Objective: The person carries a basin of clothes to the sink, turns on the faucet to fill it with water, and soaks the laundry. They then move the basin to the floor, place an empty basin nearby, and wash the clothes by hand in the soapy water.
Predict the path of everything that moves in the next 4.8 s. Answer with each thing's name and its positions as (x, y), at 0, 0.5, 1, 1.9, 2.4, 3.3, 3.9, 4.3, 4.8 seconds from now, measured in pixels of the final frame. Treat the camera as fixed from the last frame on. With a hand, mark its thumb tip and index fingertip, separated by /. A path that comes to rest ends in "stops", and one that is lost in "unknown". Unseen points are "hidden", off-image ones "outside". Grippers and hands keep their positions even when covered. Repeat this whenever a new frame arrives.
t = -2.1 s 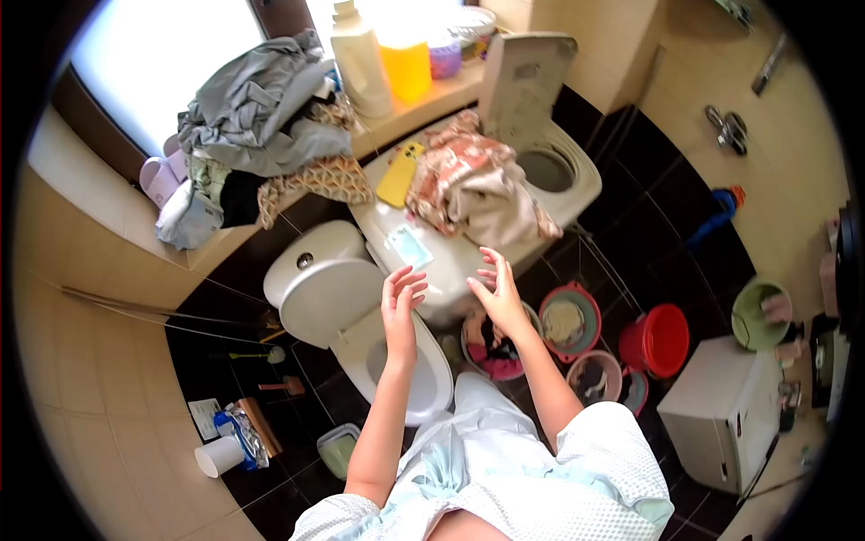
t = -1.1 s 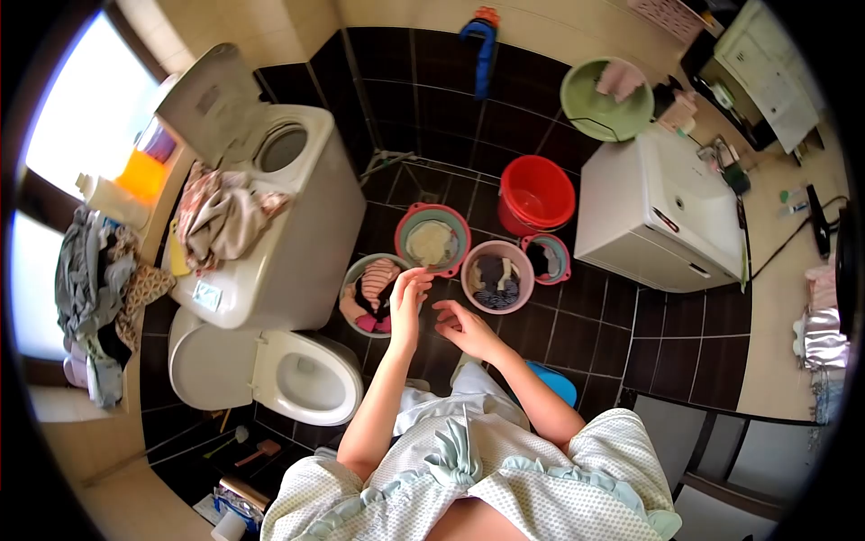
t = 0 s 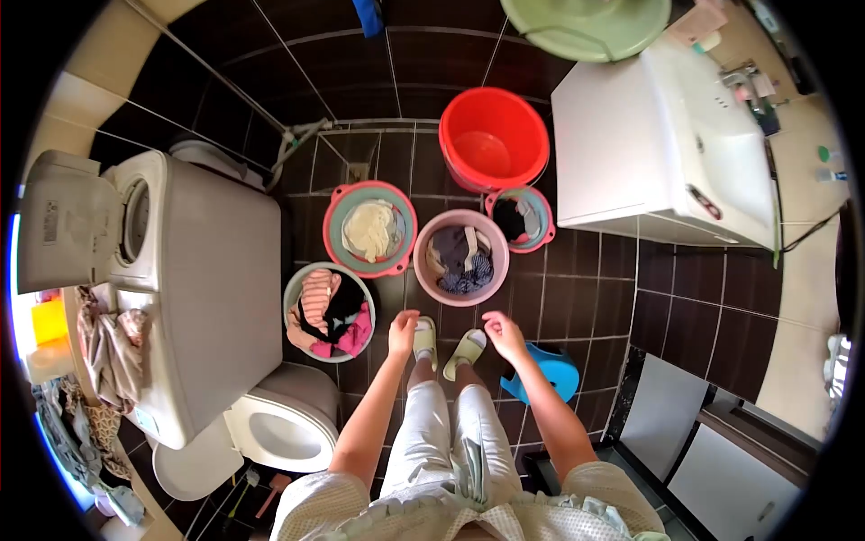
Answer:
pink plastic basin: (461, 258) (460, 257) (460, 262) (470, 278) (535, 241) (792, 203) (764, 152) (746, 147) (740, 147)
bunch of dark, striped and beige clothes: (459, 260) (459, 260) (458, 263) (465, 286) (542, 278) (803, 218) (771, 158) (753, 157) (746, 154)
left hand: (412, 317)/(417, 314) (420, 295)/(411, 289) (421, 282)/(416, 279) (385, 300)/(377, 293) (365, 355)/(302, 255) unknown
right hand: (486, 326)/(485, 317) (494, 289)/(504, 279) (500, 280)/(507, 267) (548, 335)/(555, 308) (679, 327)/(678, 279) (815, 264)/(807, 244) (789, 202)/(781, 190) (778, 191)/(772, 178) (776, 168)/(785, 156)

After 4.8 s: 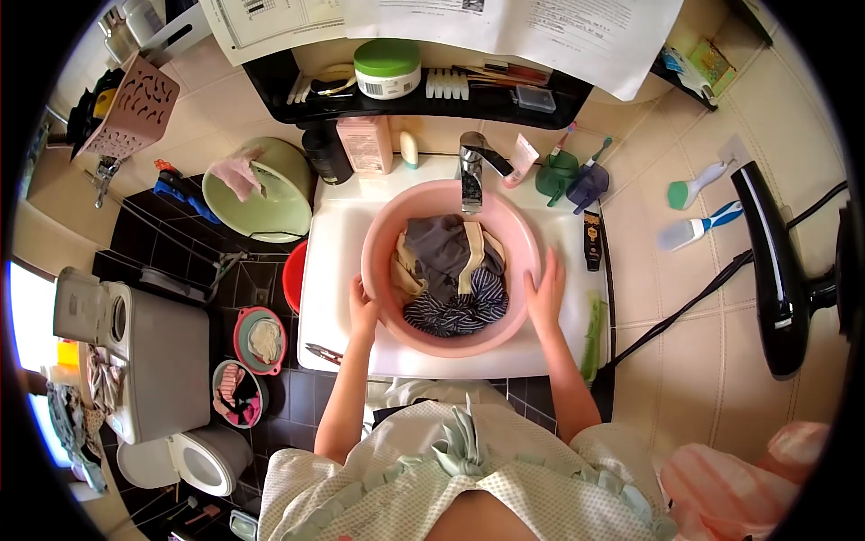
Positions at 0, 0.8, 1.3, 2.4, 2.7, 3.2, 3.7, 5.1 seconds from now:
pink plastic basin: (453, 268) (427, 268) stops
bunch of dark, striped and beige clothes: (451, 276) (428, 271) (428, 271) (432, 275) (422, 273) (423, 277) (420, 245) (423, 265)
left hand: (380, 298)/(367, 272) (348, 278)/(334, 255) (369, 265)/(352, 232) (403, 249)/(398, 241) (391, 260)/(391, 239) (410, 274)/(415, 246) (405, 238)/(398, 219) (418, 281)/(411, 261)
right hand: (528, 272)/(551, 246) (492, 158)/(478, 136) (486, 154)/(475, 135) (467, 267)/(473, 253) (447, 269)/(449, 253) (434, 291)/(453, 249) (447, 244)/(445, 224) (421, 273)/(430, 257)

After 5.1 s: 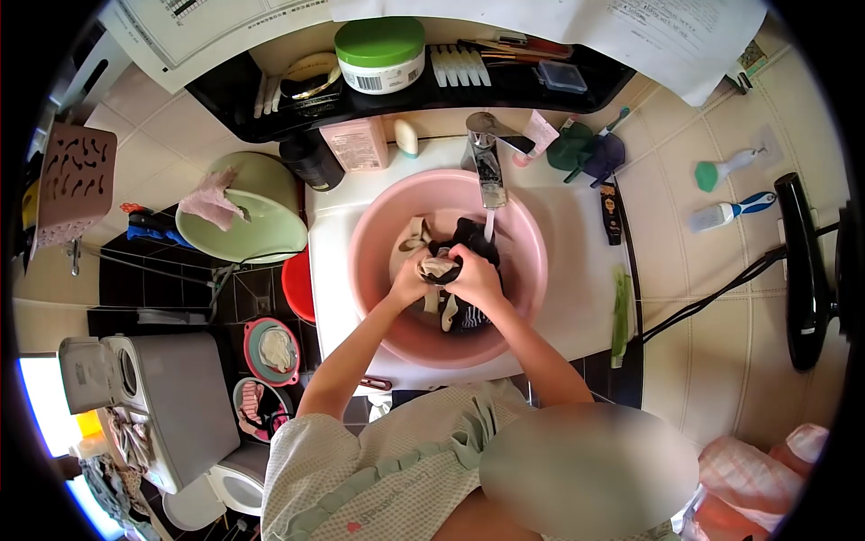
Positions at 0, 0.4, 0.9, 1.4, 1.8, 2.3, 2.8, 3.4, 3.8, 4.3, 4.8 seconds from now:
bunch of dark, striped and beige clothes: (446, 270) (448, 288) (444, 279) (449, 279) (448, 285) (438, 285) (444, 269) (440, 274) (438, 285) (441, 296) (443, 276)
left hand: (442, 286)/(431, 265) (410, 296)/(414, 262) (422, 299)/(426, 262) (435, 284)/(434, 259) (418, 303)/(421, 257) (426, 287)/(421, 261) (432, 291)/(416, 251) (428, 304)/(419, 257) (427, 282)/(420, 263) (416, 300)/(416, 273) (428, 306)/(416, 261)
right hand: (447, 280)/(453, 261) (464, 317)/(469, 292) (436, 303)/(434, 264) (443, 282)/(448, 258) (453, 318)/(442, 278) (434, 286)/(433, 264) (445, 285)/(431, 269) (443, 312)/(433, 262) (441, 286)/(447, 273) (468, 302)/(453, 293) (451, 292)/(432, 264)

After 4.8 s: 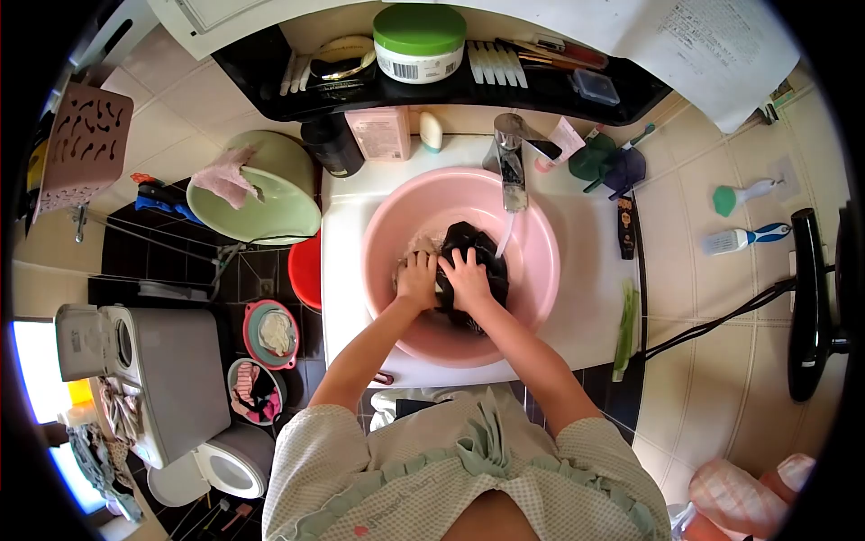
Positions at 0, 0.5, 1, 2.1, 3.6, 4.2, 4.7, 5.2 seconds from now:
left hand: (437, 303)/(429, 257) (434, 277)/(422, 245) (433, 311)/(427, 269) (422, 300)/(422, 263) (440, 312)/(426, 253) (437, 279)/(420, 232) (527, 212)/(535, 165) (512, 211)/(524, 167)
right hand: (461, 292)/(445, 262) (458, 269)/(453, 242) (481, 310)/(447, 277) (474, 288)/(447, 279) (469, 314)/(438, 273) (461, 266)/(455, 241) (551, 191)/(560, 160) (553, 209)/(561, 175)

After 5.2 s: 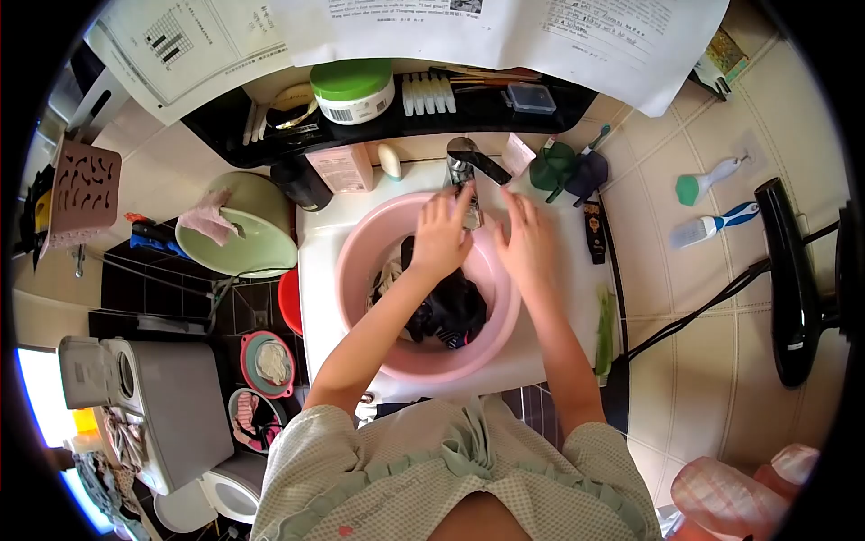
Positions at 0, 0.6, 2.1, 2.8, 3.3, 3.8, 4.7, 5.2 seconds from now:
bunch of dark, striped and beige clothes: (435, 298) (426, 285) (422, 298) (427, 300) (435, 295) (409, 295) (423, 296) (404, 295)
left hand: (464, 230)/(468, 187) (402, 327)/(401, 288) (398, 316)/(378, 276) (395, 299)/(383, 286) (396, 289)/(395, 298) (385, 277)/(371, 272) (403, 292)/(399, 281) (389, 307)/(390, 275)
right hand: (504, 224)/(506, 190) (427, 300)/(421, 285) (403, 303)/(394, 279) (396, 289)/(391, 275) (391, 267)/(405, 271) (394, 235)/(406, 231) (402, 280)/(393, 265) (431, 287)/(423, 272)

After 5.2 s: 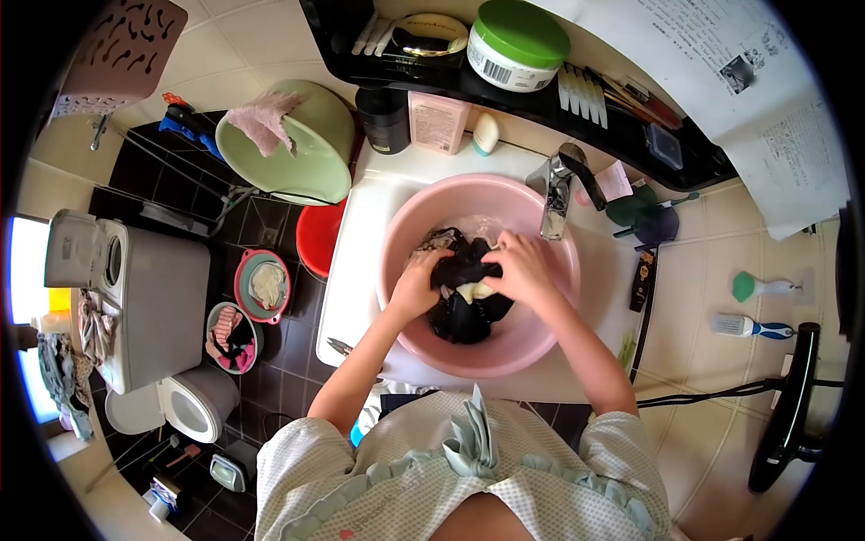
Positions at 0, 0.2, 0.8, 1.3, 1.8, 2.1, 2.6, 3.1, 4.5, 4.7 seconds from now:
left hand: (436, 284)/(450, 252) (450, 298)/(442, 264) (438, 252)/(431, 239) (459, 312)/(433, 281) (453, 288)/(447, 281) (458, 271)/(459, 258) (457, 277)/(453, 235) (459, 305)/(443, 249) (448, 286)/(444, 236) (445, 285)/(440, 243)
right hand: (490, 281)/(487, 263) (460, 296)/(453, 270) (442, 245)/(453, 224) (467, 287)/(450, 252) (457, 276)/(450, 252) (461, 255)/(460, 242) (493, 265)/(495, 245) (473, 295)/(460, 249) (458, 284)/(453, 236) (453, 272)/(455, 239)

